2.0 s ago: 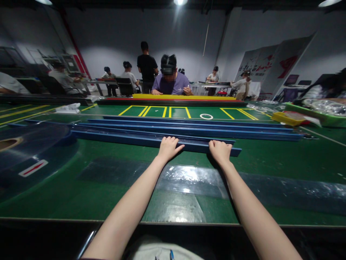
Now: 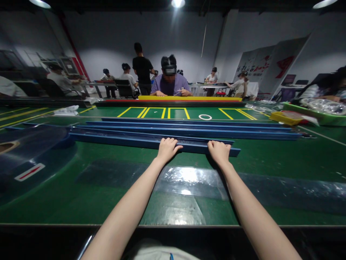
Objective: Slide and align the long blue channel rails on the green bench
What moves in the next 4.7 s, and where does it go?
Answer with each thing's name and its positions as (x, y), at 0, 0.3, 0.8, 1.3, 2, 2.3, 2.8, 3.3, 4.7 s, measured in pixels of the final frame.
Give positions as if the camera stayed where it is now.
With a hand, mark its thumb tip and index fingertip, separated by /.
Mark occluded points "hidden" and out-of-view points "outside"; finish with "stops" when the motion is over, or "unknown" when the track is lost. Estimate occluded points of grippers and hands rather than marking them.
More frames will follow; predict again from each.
long blue channel rail: (145, 141) (145, 141) (146, 141) (146, 141) (146, 141) (146, 141) (146, 141) (146, 141) (156, 142)
right hand: (211, 142)/(210, 148) (211, 143)/(210, 148) (211, 143)/(210, 148) (211, 143)/(210, 148) (211, 143)/(209, 148) (211, 143)/(209, 148) (207, 142)/(205, 147) (191, 143)/(193, 148) (210, 143)/(209, 149)

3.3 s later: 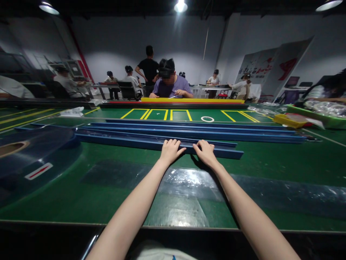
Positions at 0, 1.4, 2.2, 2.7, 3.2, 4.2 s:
long blue channel rail: (149, 142) (159, 143) stops
right hand: (193, 145)/(196, 150) (212, 145)/(211, 151) (197, 149)/(199, 150) (196, 149)/(199, 151) (193, 150)/(194, 149) (194, 148)/(195, 150)

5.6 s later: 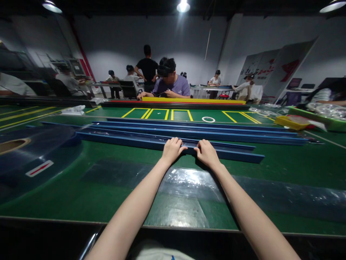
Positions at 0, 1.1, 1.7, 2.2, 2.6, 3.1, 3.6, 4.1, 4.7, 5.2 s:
long blue channel rail: (160, 143) (161, 143) (163, 144) (169, 145) stops
right hand: (196, 147)/(197, 149) (194, 149)/(197, 151) (200, 150)/(201, 152) (215, 150)/(216, 153) (211, 151)/(214, 151) (203, 151)/(205, 151) stops

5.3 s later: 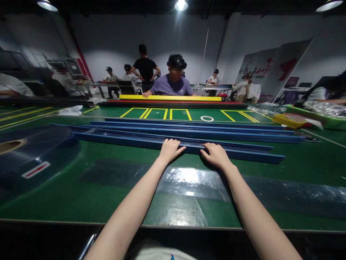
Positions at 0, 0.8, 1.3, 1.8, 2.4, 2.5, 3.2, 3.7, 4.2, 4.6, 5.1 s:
long blue channel rail: (169, 145) (168, 145) (169, 145) (168, 145) (168, 145) (168, 145) (170, 144) (176, 146) stops
right hand: (202, 150)/(202, 148) (202, 150)/(202, 147) (202, 150)/(203, 150) (202, 150)/(204, 150) (201, 150)/(202, 149) (200, 150)/(199, 147) (199, 148)/(198, 148) (210, 151)/(209, 151) (199, 150)/(203, 150) stops

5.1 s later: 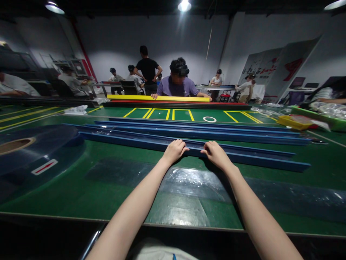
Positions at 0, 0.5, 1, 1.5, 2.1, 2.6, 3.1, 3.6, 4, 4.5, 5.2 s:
long blue channel rail: (181, 147) (181, 147) (181, 147) (180, 147) (186, 148) (188, 148) stops
right hand: (201, 151)/(204, 152) (202, 150)/(204, 152) (201, 150)/(204, 152) (199, 151)/(203, 152) (208, 153)/(211, 154) (211, 154)/(215, 155) (206, 154)/(209, 153) (206, 154)/(207, 154) (207, 154)/(208, 155) (206, 154)/(209, 156) (197, 153)/(200, 153)

